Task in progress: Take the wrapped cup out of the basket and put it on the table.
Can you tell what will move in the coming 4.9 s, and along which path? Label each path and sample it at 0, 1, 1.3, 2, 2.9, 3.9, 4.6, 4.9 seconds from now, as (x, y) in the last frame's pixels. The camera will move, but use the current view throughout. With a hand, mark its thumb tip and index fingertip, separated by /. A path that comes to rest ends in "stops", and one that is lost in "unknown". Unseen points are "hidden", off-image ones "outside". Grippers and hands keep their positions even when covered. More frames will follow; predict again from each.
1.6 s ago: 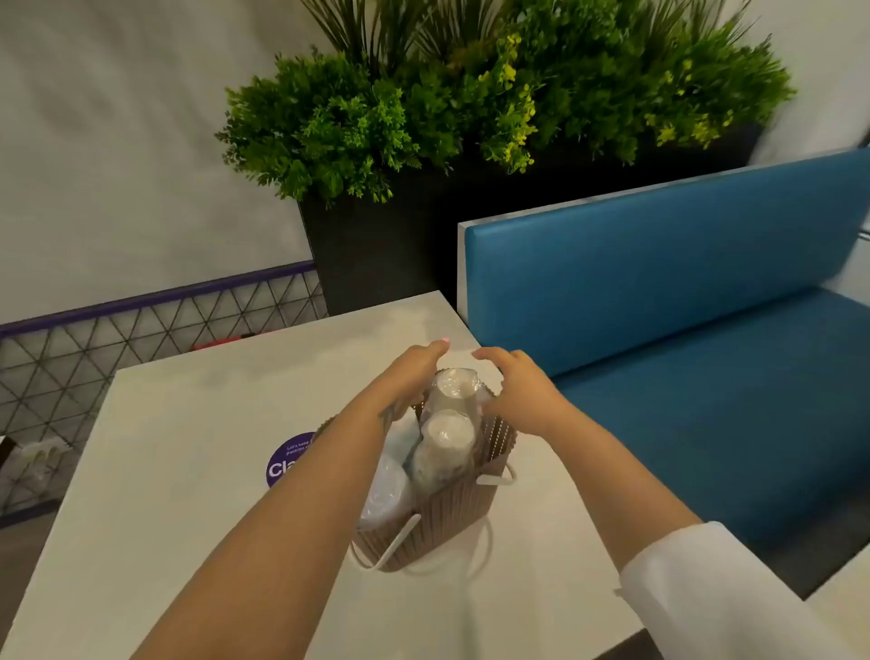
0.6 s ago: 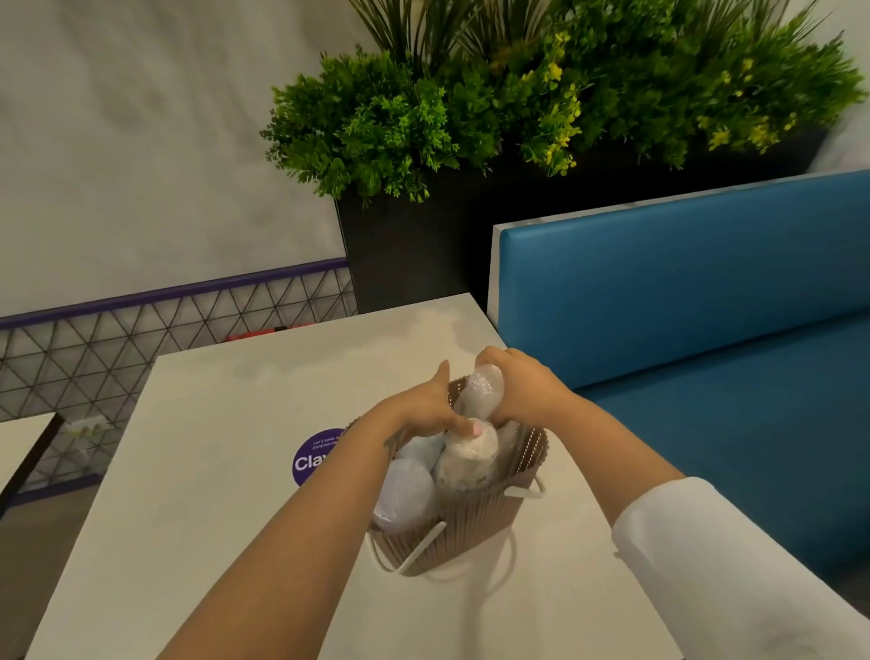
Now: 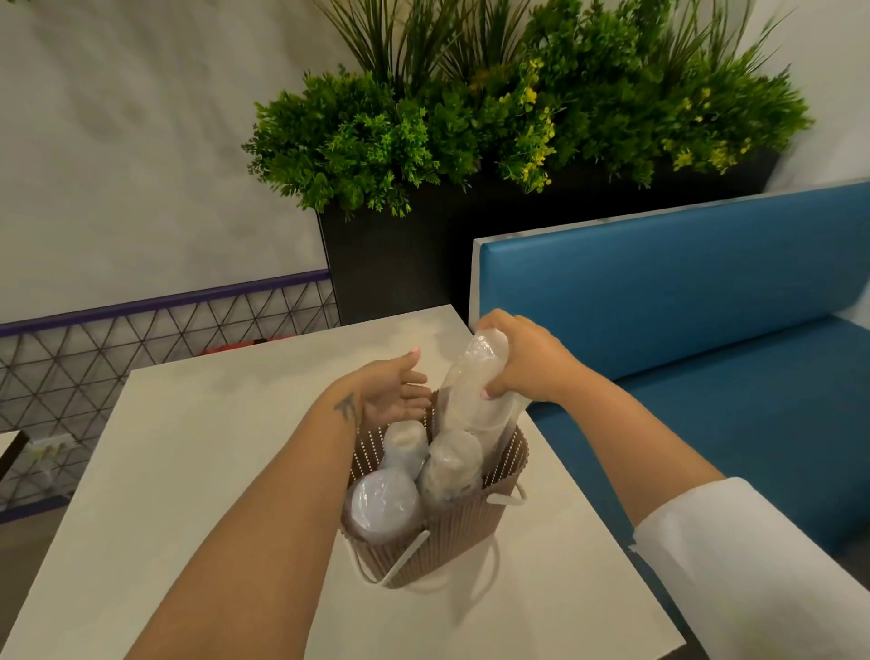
stack of plain white paper cups: (476, 388) (483, 322) (515, 275) outside hidden hidden hidden hidden
clear plastic wrapper: (478, 385) (486, 319) (515, 270) outside hidden hidden hidden hidden
left hand: (424, 353)/(428, 382) (421, 335)/(447, 366) (464, 318)/(473, 328) outside unknown
right hand: (477, 391)/(474, 324) (501, 295)/(514, 220) (524, 248)/(595, 160) outside unknown

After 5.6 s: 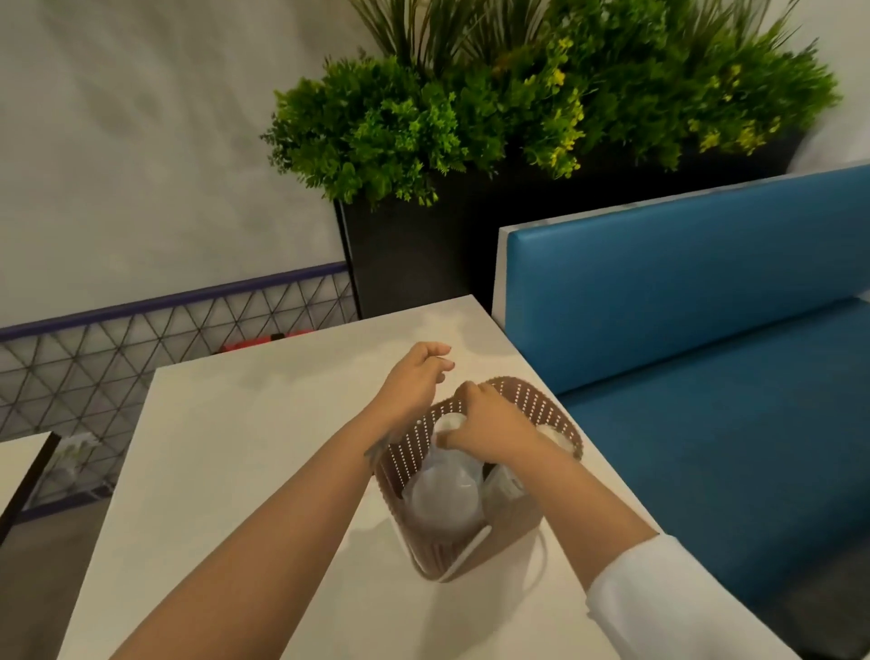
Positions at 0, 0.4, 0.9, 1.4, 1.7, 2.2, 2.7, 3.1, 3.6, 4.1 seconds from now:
wrapped stack of blue wave-patterned cups: (449, 442) (454, 437) (471, 437) (480, 423) (478, 389) (522, 325) outside outside outside outside
left hand: (441, 361)/(452, 349) (450, 443)/(444, 425) (432, 453)/(430, 473) (440, 433)/(447, 456) (434, 365)/(467, 426) (490, 317)/(524, 352) (869, 371)/outside outside outside outside
right hand: (432, 436)/(457, 395) (446, 440)/(464, 413) (471, 424)/(489, 397) (488, 399)/(504, 370) (473, 345)/(501, 318) (530, 285)/(519, 279) outside outside unknown

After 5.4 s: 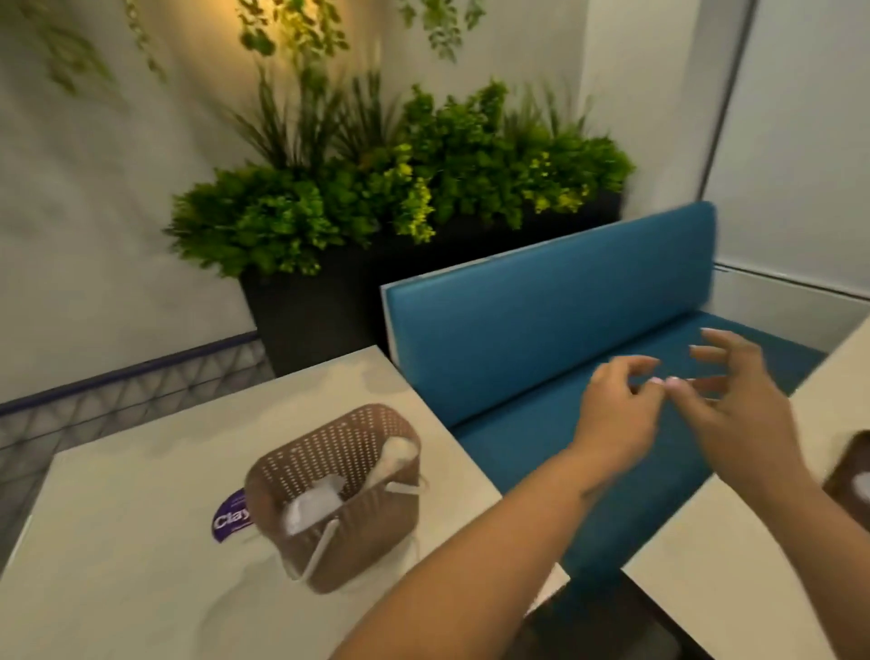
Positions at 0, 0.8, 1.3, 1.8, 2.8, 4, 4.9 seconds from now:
wrapped stack of floral-patterned cups: (391, 463) (384, 474) (385, 492) (378, 430) (608, 388) outside outside
left hand: (656, 380)/(653, 367) (361, 455)/(361, 474) (377, 485)/(381, 489) (383, 425)/(382, 442) (586, 392)/(599, 415) outside (808, 416)/(820, 429)
right hand: (664, 379)/(689, 329) (391, 444)/(401, 430) (395, 451)/(393, 446) (362, 393)/(362, 377) (607, 355)/(645, 312) outside (825, 419)/outside

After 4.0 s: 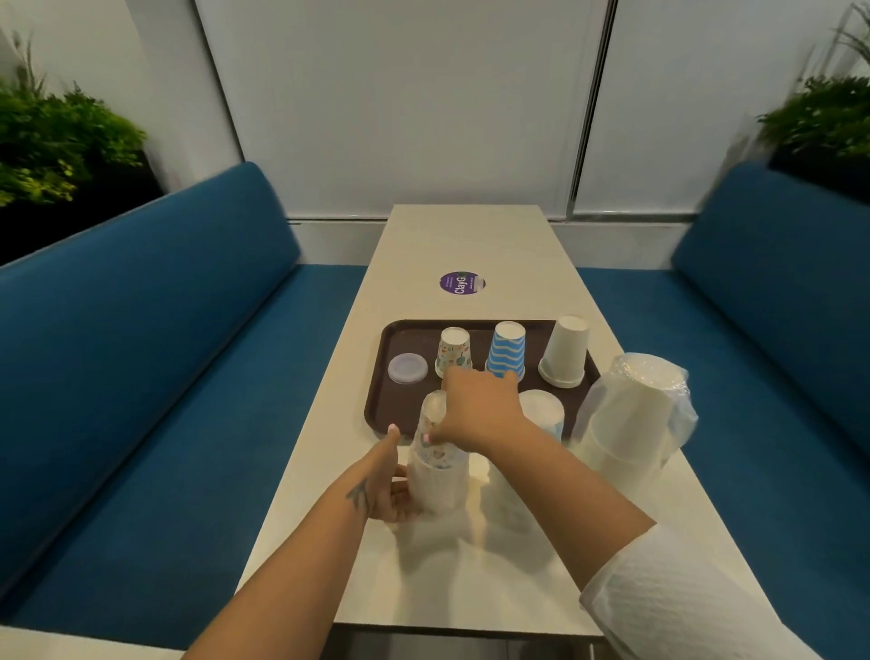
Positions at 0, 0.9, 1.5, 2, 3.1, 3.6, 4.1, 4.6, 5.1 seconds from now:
wrapped stack of translucent lids: outside outside outside outside outside outside outside outside (145, 425)
left hand: (398, 423)/(425, 478) (265, 376)/(292, 376) outside outside outside outside outside outside (50, 452)/(177, 447)
right hand: (424, 430)/(450, 392) (258, 380)/(293, 332) outside outside outside outside unknown

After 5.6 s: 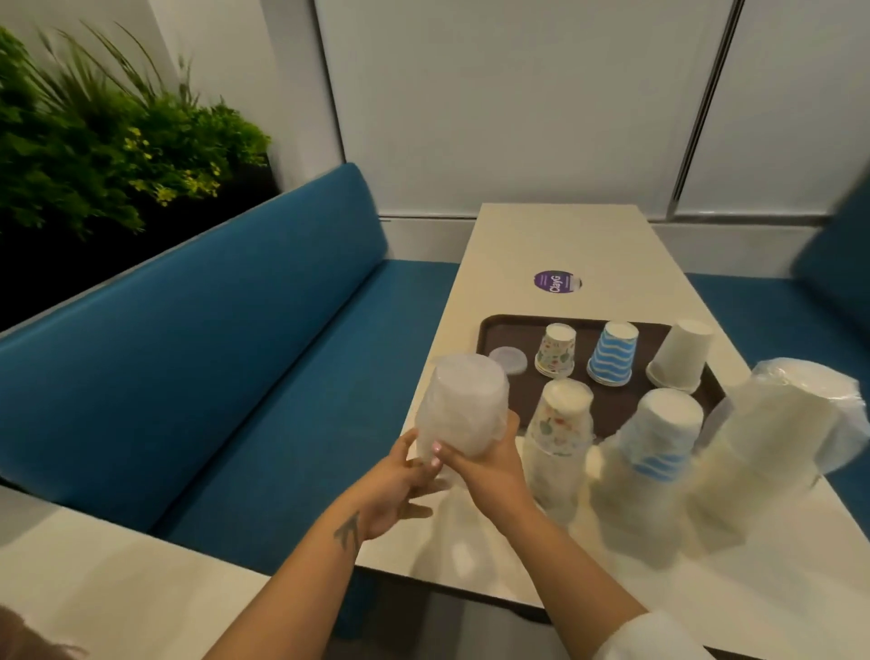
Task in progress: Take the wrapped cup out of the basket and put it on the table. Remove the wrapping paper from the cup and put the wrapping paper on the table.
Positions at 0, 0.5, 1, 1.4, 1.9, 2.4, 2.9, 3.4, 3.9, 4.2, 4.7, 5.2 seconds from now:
stack of plain white paper cups: (771, 442) (771, 442) (771, 442) (771, 442) (771, 442) (771, 442) (771, 442) (792, 456) (787, 441) (834, 411) (813, 395) (761, 385)
clear plastic wrapper: (778, 435) (778, 435) (778, 435) (778, 435) (778, 435) (778, 435) (778, 435) (798, 453) (793, 437) (843, 407) (820, 392) (767, 383)
wrapped stack of translucent lids: (464, 408) (456, 441) (466, 443) (464, 450) (472, 446) stops
left hand: (443, 458)/(427, 432) (466, 491)/(447, 440) (474, 490)/(453, 431) (450, 499)/(425, 410) (436, 394)/(421, 357) (630, 384)/(617, 291) outside/(839, 307) (850, 409)/(823, 360) outside/(827, 321) outside/(819, 314) outside/(793, 343) (803, 361)/(739, 347)
right hand: (430, 442)/(484, 403) (442, 479)/(477, 446) (458, 483)/(486, 461) (467, 517)/(506, 484) (545, 494)/(557, 514) (695, 449)/(716, 431) outside (831, 481)/(811, 478) (805, 465)/(775, 485) outside/(811, 442) outside/(833, 445) (847, 470)/outside

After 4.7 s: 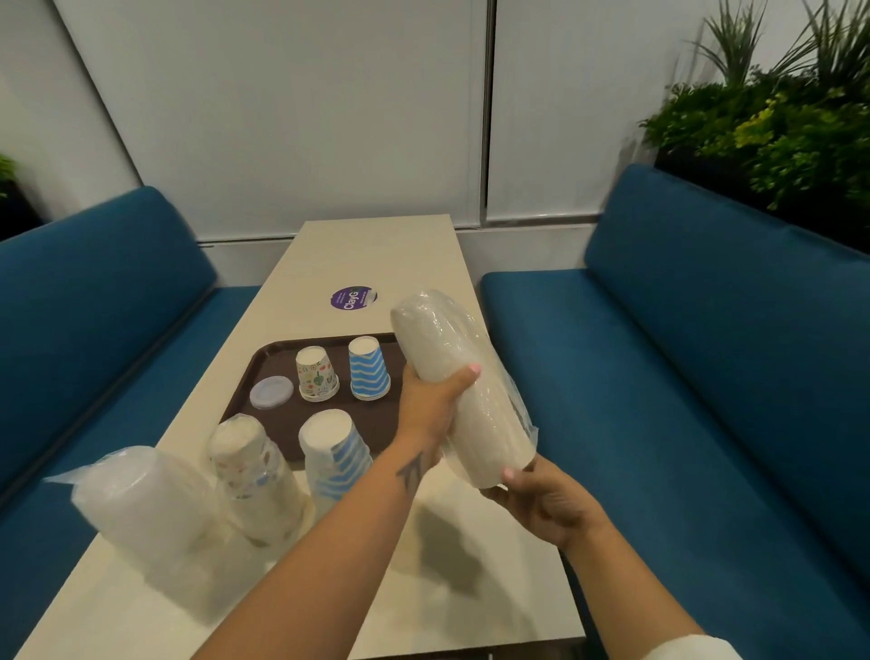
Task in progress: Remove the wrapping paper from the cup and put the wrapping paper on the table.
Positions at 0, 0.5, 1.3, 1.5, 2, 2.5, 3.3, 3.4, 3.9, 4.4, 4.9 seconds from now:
stack of plain white paper cups: (465, 391) (440, 387) (455, 398) (466, 406) (474, 438) (472, 452) (486, 433) (485, 442) (485, 449) (484, 451) (488, 459)
clear plastic wrapper: (468, 388) (443, 384) (461, 397) (470, 405) (477, 442) (476, 448) (493, 412) (494, 418) (491, 425) (470, 295) (508, 273)
left hand: (486, 369)/(446, 347) (447, 363)/(413, 355) (473, 379)/(432, 352) (488, 396)/(448, 359) (491, 445)/(461, 402) (463, 555)/(428, 431) (475, 501)/(430, 376) (503, 441)/(443, 311) (503, 431)/(516, 378) (498, 195)/(468, 150) (385, 118)/(356, 184)
right hand: (499, 482)/(476, 434) (478, 456)/(511, 463) (536, 424)/(513, 441) (513, 454)/(500, 445) (481, 509)/(483, 458) (444, 493)/(475, 443) (470, 500)/(480, 445) (461, 508)/(481, 438) (461, 506)/(488, 433) (460, 508)/(486, 438) (493, 484)/(534, 373)

